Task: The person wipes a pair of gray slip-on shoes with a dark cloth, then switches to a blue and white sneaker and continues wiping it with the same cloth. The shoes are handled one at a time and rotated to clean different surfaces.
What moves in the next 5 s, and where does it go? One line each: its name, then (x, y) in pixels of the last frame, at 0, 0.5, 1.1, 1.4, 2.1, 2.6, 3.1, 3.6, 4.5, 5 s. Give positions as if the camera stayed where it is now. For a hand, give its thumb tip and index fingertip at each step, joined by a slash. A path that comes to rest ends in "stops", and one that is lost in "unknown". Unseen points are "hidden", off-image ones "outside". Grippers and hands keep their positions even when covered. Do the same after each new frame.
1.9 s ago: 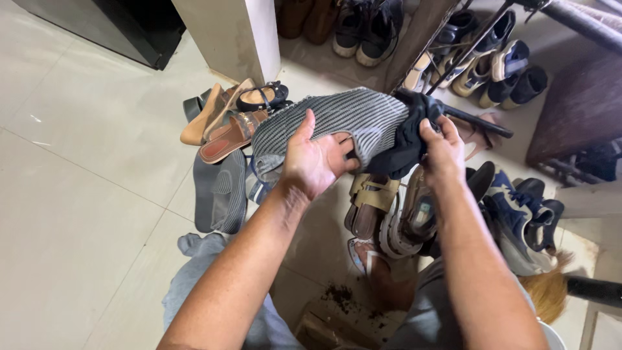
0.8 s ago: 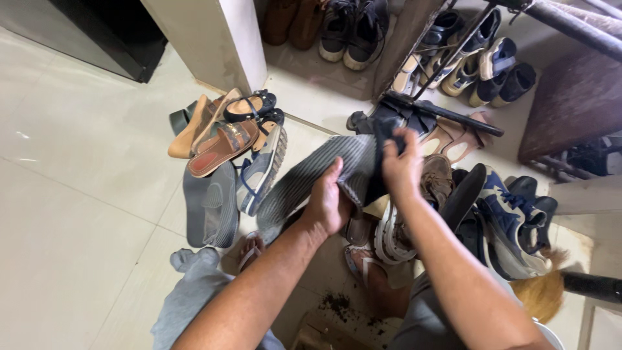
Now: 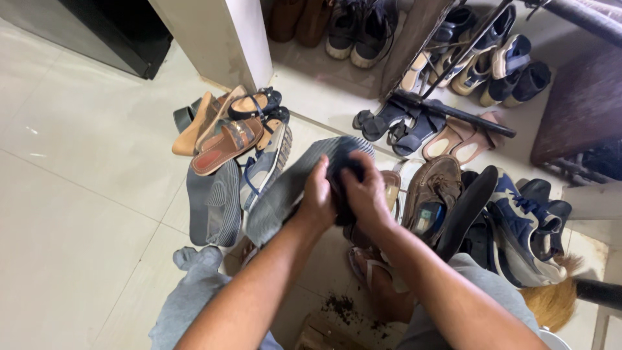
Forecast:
gray striped slip-on shoe: (299, 185) (310, 185) (308, 176) (329, 156) (313, 161) (282, 175) (293, 171) (287, 164) (289, 167) (277, 184)
dark cloth: (342, 170) (371, 154) (368, 159) (390, 142) (402, 140) (342, 127) (353, 124) (380, 144) (361, 124) (332, 145)
left hand: (324, 153)/(356, 153) (341, 156)/(365, 153) (335, 148)/(368, 149) (318, 142)/(357, 140) (320, 149)/(327, 148) (330, 160)/(342, 168) (343, 157)/(342, 143) (326, 145)/(326, 143) (325, 148)/(346, 153) (344, 171)/(349, 159)
right hand: (345, 167)/(351, 154) (374, 142)/(381, 136) (373, 145)/(370, 142) (389, 136)/(386, 130) (404, 133)/(399, 126) (356, 151)/(356, 130) (371, 139)/(372, 119) (389, 133)/(392, 117) (367, 145)/(364, 120) (348, 168)/(331, 148)

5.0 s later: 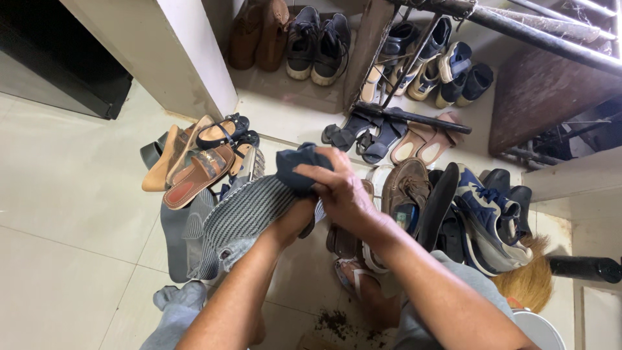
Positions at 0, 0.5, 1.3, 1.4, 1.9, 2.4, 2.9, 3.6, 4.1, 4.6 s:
gray striped slip-on shoe: (255, 209) (263, 200) (268, 187) (265, 182) (280, 174) (287, 166) (285, 172) (291, 168) (284, 167) (302, 171)
dark cloth: (299, 166) (301, 161) (324, 146) (304, 170) (326, 153) (371, 132) (366, 139) (331, 155) (312, 179) (350, 134)
left hand: (318, 188)/(321, 176) (316, 188)/(322, 178) (296, 154)/(325, 155) (277, 155)/(306, 155) (284, 159)/(314, 151) (272, 151)/(309, 144) (301, 153)/(331, 164) (300, 165)/(322, 162) (291, 164)/(316, 165) (319, 160)/(334, 158)
right hand: (318, 185)/(299, 169) (322, 184)/(301, 168) (323, 168)/(320, 144) (312, 191)/(304, 168) (334, 172)/(325, 157) (370, 143)/(374, 126) (365, 130)/(368, 119) (334, 158)/(333, 148) (316, 184)/(318, 171) (344, 145)/(351, 130)

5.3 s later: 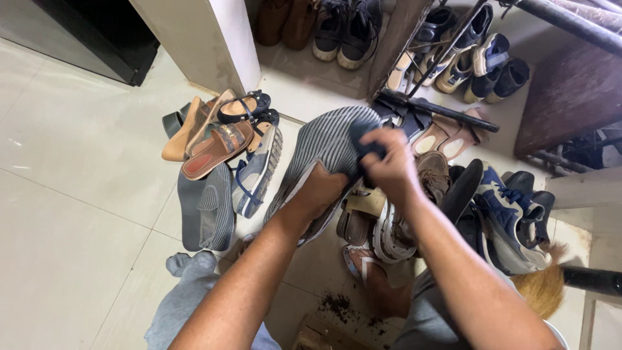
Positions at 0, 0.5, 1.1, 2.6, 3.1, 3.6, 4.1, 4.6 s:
gray striped slip-on shoe: (319, 163) (319, 161) (321, 158) (345, 169) (323, 166) (323, 137) (327, 146) (322, 118)
dark cloth: (366, 139) (368, 135) (423, 115) (388, 127) (404, 126) (333, 168) (335, 173) (358, 163)
left hand: (346, 175)/(345, 164) (343, 180)/(344, 183) (334, 182)/(351, 169) (329, 160)/(326, 164) (313, 149)/(316, 142) (320, 158)/(319, 139) (325, 161)/(327, 139) (332, 156)/(340, 138)
right hand: (367, 155)/(366, 139) (375, 149)/(370, 141) (426, 132)/(424, 117) (388, 157)/(383, 136) (405, 127)/(420, 97) (344, 172)/(336, 150) (344, 176)/(337, 160) (369, 133)/(357, 141)

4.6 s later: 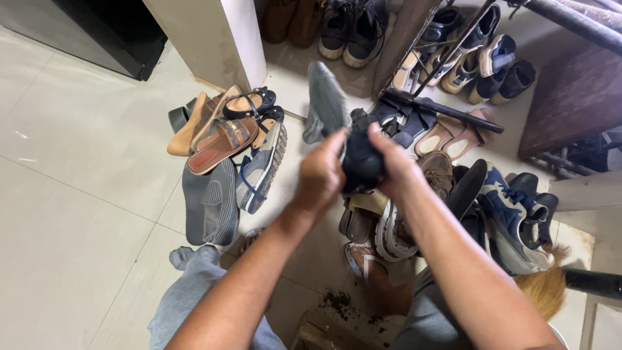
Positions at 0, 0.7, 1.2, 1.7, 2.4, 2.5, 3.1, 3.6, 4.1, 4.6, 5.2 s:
gray striped slip-on shoe: (327, 112) (362, 125) (335, 136) (323, 120) (326, 132) (326, 135) (350, 126) (387, 142) (375, 132) (345, 118) (338, 115)
dark cloth: (362, 158) (375, 171) (402, 139) (340, 161) (332, 171) (342, 167) (355, 152) (424, 145) (401, 152) (409, 127) (421, 109)
left hand: (336, 151)/(344, 133) (351, 151)/(351, 145) (355, 172)/(351, 156) (322, 144)/(330, 131) (327, 152)/(335, 137) (336, 155)/(344, 141) (340, 155)/(351, 138) (361, 166)/(380, 155) (329, 134)/(344, 149) (323, 132)/(332, 127) (327, 131)/(331, 126)
right hand: (374, 129)/(361, 136) (364, 135)/(366, 127) (394, 133)/(407, 120) (346, 178)/(338, 159) (340, 185)/(333, 169) (348, 164)/(343, 151) (363, 152)/(360, 139) (430, 102)/(419, 103) (398, 115)/(394, 103) (401, 128)/(411, 113) (429, 102)/(444, 79)

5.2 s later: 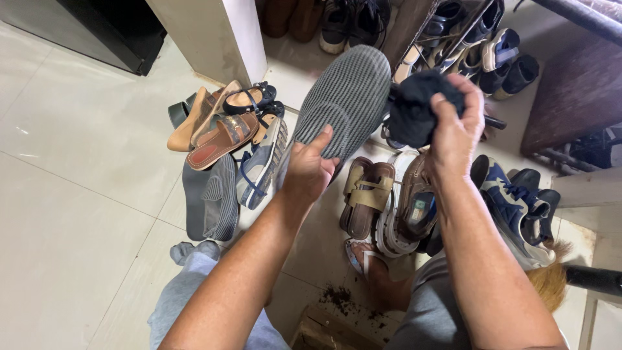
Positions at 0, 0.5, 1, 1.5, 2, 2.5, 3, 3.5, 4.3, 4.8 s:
gray striped slip-on shoe: (338, 112) (331, 141) (344, 146) (342, 156) (335, 163) (329, 164) (334, 152) (333, 132) (347, 137) (354, 142)
dark cloth: (422, 107) (353, 144) (382, 126) (387, 120) (393, 117) (393, 121) (400, 111) (345, 134) (389, 105) (401, 137)
left hand: (327, 129)/(331, 123) (326, 132)/(358, 138) (357, 159)/(358, 163) (361, 180)/(361, 182) (356, 185)/(353, 188) (353, 177)/(360, 169) (351, 171)/(348, 172) (329, 128)/(359, 136) (324, 127)/(356, 122) (384, 179)/(375, 157)
right hand: (430, 100)/(445, 77) (358, 155)/(350, 135) (382, 136)/(376, 122) (391, 131)/(381, 122) (404, 134)/(393, 106) (402, 135)/(390, 110) (410, 133)/(398, 105) (358, 167)/(343, 137) (405, 131)/(393, 102) (403, 112)/(403, 93)

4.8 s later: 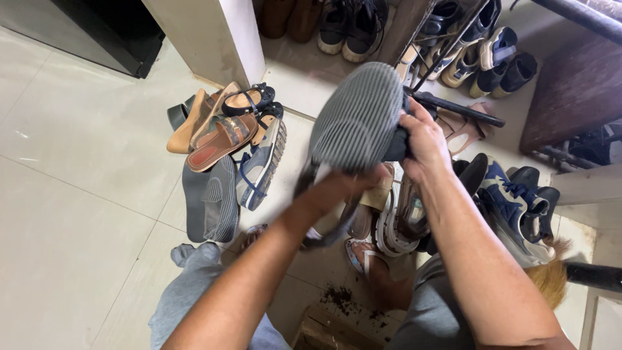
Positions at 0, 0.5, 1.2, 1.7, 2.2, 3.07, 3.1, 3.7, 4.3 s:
gray striped slip-on shoe: (352, 141) (298, 153) (283, 144) (357, 178) (386, 182) (332, 163) (336, 161) (352, 177) (319, 175)
dark cloth: (398, 136) (329, 167) (344, 202) (403, 180) (432, 192) (356, 223) (353, 225) (338, 253) (331, 221)
gray striped slip-on shoe: (219, 200) (219, 200) (219, 200) (219, 200) (219, 200) (219, 200) (219, 200) (219, 200) (234, 191)
left hand: (382, 178)/(372, 156) (303, 119)/(325, 142) (291, 115)/(308, 127) (392, 194)/(392, 189) (404, 219)/(383, 206) (343, 191)/(334, 182) (339, 191)/(331, 183) (322, 217)/(314, 210) (253, 209)/(238, 209)
right hand: (400, 110)/(399, 92) (333, 189)/(328, 163) (331, 187)/(327, 176) (382, 153)/(394, 161) (417, 169)/(435, 163) (348, 213)/(350, 199) (345, 216)/(347, 203) (325, 243)/(327, 215) (320, 201)/(324, 198)

